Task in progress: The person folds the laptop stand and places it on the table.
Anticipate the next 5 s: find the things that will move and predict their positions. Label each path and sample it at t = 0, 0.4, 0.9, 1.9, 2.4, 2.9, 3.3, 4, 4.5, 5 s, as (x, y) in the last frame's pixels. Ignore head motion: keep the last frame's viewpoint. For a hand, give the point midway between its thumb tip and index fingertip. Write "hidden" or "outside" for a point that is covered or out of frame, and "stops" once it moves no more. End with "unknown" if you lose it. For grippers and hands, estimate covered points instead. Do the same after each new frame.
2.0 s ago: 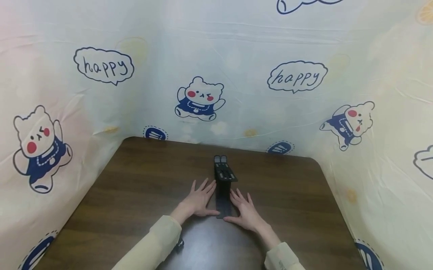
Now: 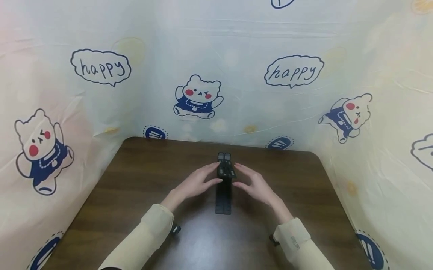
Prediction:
black folding laptop stand: (225, 184) (225, 184) (224, 180) (223, 174) stops
left hand: (214, 172) (215, 171) (215, 162) (217, 143) (218, 139) (217, 143) (211, 153) (213, 162) (214, 158) (213, 154)
right hand: (227, 175) (224, 173) (226, 163) (229, 149) (228, 145) (226, 146) (225, 150) (224, 164) (224, 159) (224, 157)

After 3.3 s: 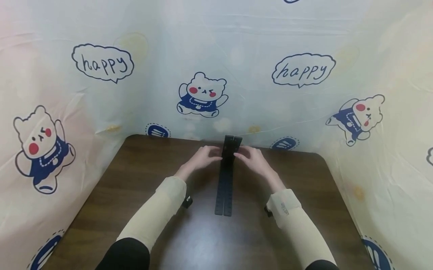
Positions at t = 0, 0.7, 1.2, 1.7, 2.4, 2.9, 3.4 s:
black folding laptop stand: (227, 173) (226, 173) (226, 173) (227, 174) (226, 179) (225, 183) (225, 187)
left hand: (215, 153) (216, 162) (217, 158) (217, 154) (216, 158) (215, 164) (214, 172)
right hand: (229, 150) (228, 164) (228, 159) (228, 157) (228, 162) (229, 166) (227, 172)

